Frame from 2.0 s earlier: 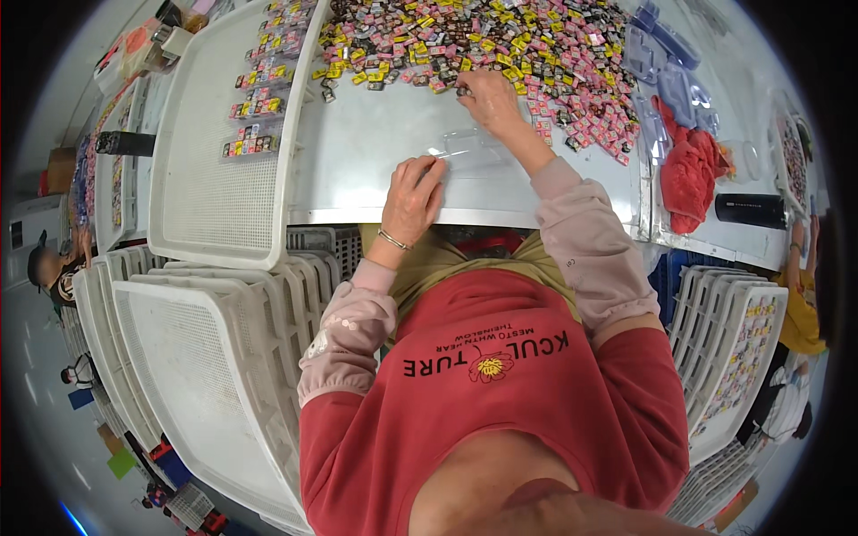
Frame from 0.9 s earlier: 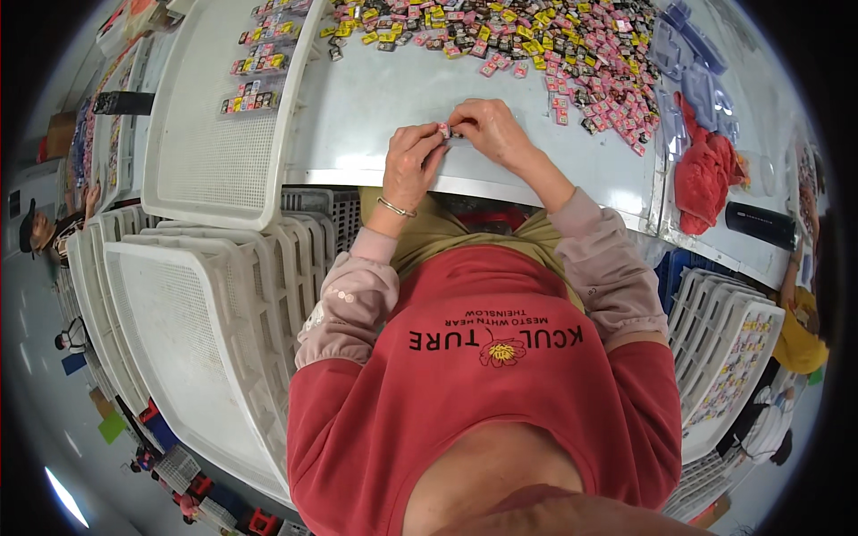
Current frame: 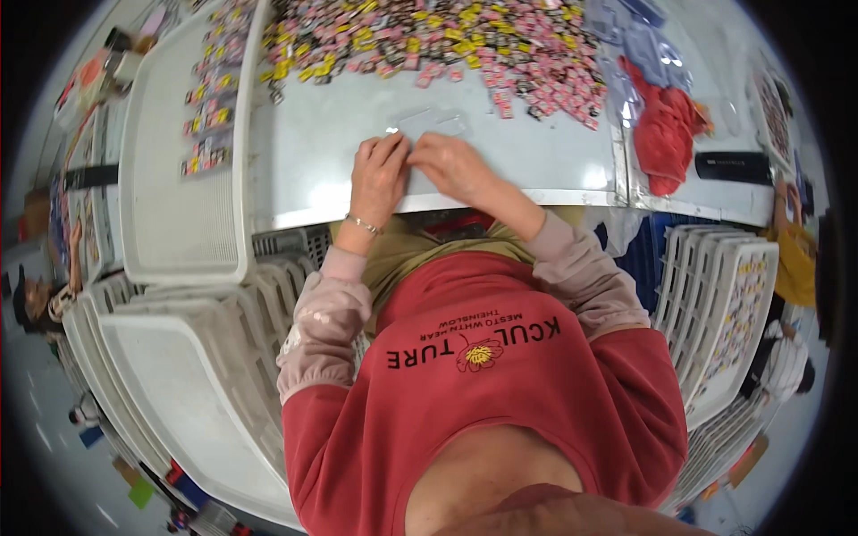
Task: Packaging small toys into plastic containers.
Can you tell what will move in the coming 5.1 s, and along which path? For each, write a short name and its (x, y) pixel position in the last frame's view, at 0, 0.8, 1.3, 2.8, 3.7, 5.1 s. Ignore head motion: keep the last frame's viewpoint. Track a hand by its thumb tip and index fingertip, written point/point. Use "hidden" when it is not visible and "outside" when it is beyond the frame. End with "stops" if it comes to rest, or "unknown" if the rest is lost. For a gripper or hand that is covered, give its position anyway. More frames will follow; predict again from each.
small brown toy: hidden hidden hidden (386, 103) (391, 122) (390, 136)
clear plastic blister container: (429, 129) (405, 131) stops
left hand: (403, 162)/(408, 140) (387, 166)/(385, 137) (393, 167)/(391, 142) (381, 107)/(385, 102) (391, 160)/(387, 142) (387, 166)/(389, 142)
right hand: (428, 161)/(417, 155) (545, 78)/(547, 68) (404, 16)/(397, 10) (400, 90)/(390, 83) (400, 122)/(395, 116) (451, 39)/(444, 33)

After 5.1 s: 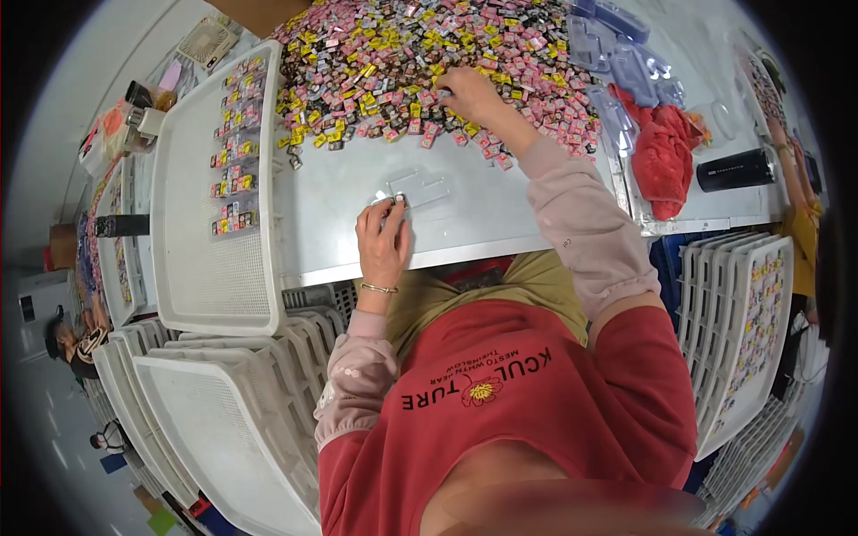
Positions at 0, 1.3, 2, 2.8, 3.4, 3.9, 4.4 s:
small pale grey toy: (444, 92) (427, 162) (424, 183) (420, 191) stops
right hand: (449, 92)/(441, 87) (426, 160)/(423, 158) (423, 180)/(418, 173) (430, 187)/(423, 183) (426, 190)/(412, 180) (435, 190)/(424, 184) (435, 179)/(427, 174)

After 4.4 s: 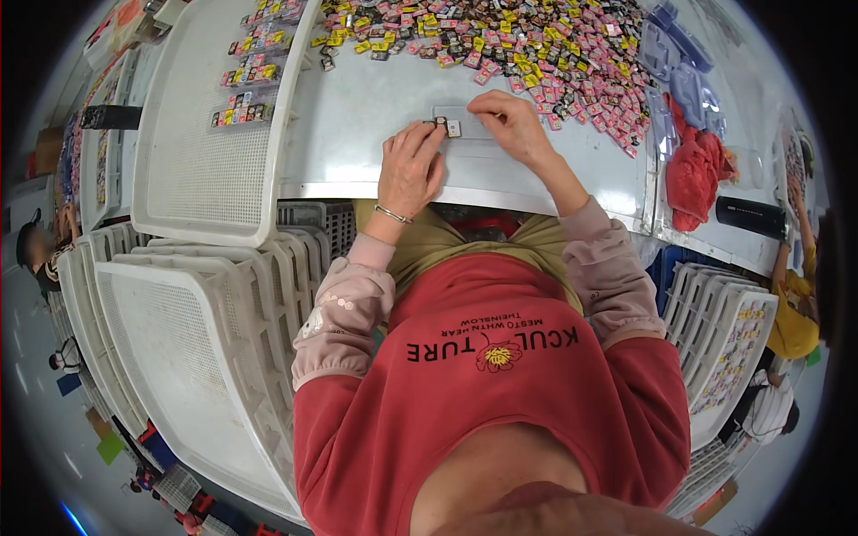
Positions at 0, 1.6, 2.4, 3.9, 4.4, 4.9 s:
small yellow toy: hidden hidden hidden (480, 108) (476, 104) (471, 131)
left hand: (439, 155)/(443, 132) (444, 158)/(460, 130) (449, 140)/(447, 115) (469, 116)/(467, 105) (463, 106)/(467, 101) (458, 151)/(464, 134)
right hand: (479, 118)/(471, 111) (597, 19)/(601, 8) (514, 95)/(511, 75) (490, 116)/(488, 103) (489, 113)/(484, 97) (474, 121)/(468, 117)

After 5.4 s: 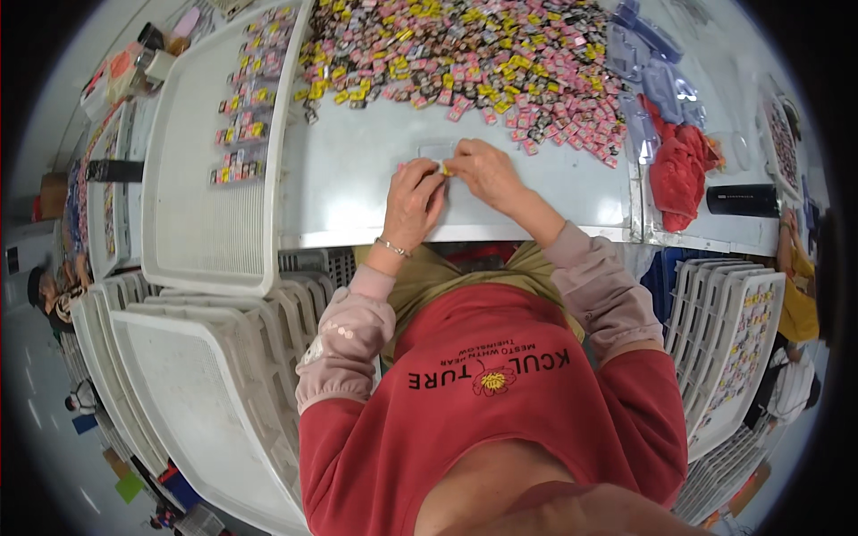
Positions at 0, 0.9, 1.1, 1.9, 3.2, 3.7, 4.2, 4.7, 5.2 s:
left hand: (444, 190)/(445, 174) (452, 185)/(455, 172) (451, 184)/(453, 171) (337, 183)/(334, 167) (401, 183)/(392, 162) (397, 182)/(395, 165) (403, 183)/(392, 164) (405, 184)/(393, 164) (410, 182)/(399, 165)
right hand: (458, 168)/(455, 163) (499, 36)/(497, 32) (516, 42)/(511, 34) (508, 123)/(507, 118) (519, 155)/(524, 143) (500, 124)/(504, 110) (546, 18)/(573, 9) outside (434, 7)/outside

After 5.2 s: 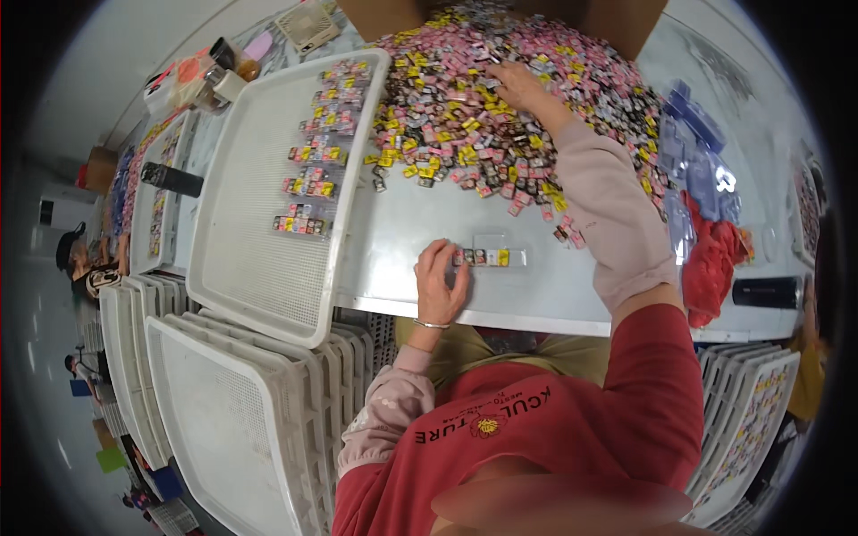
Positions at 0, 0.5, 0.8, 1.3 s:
right hand: (500, 86)/(489, 72) (573, 116)/(570, 97) (589, 121)/(582, 113) (545, 136)/(537, 122)

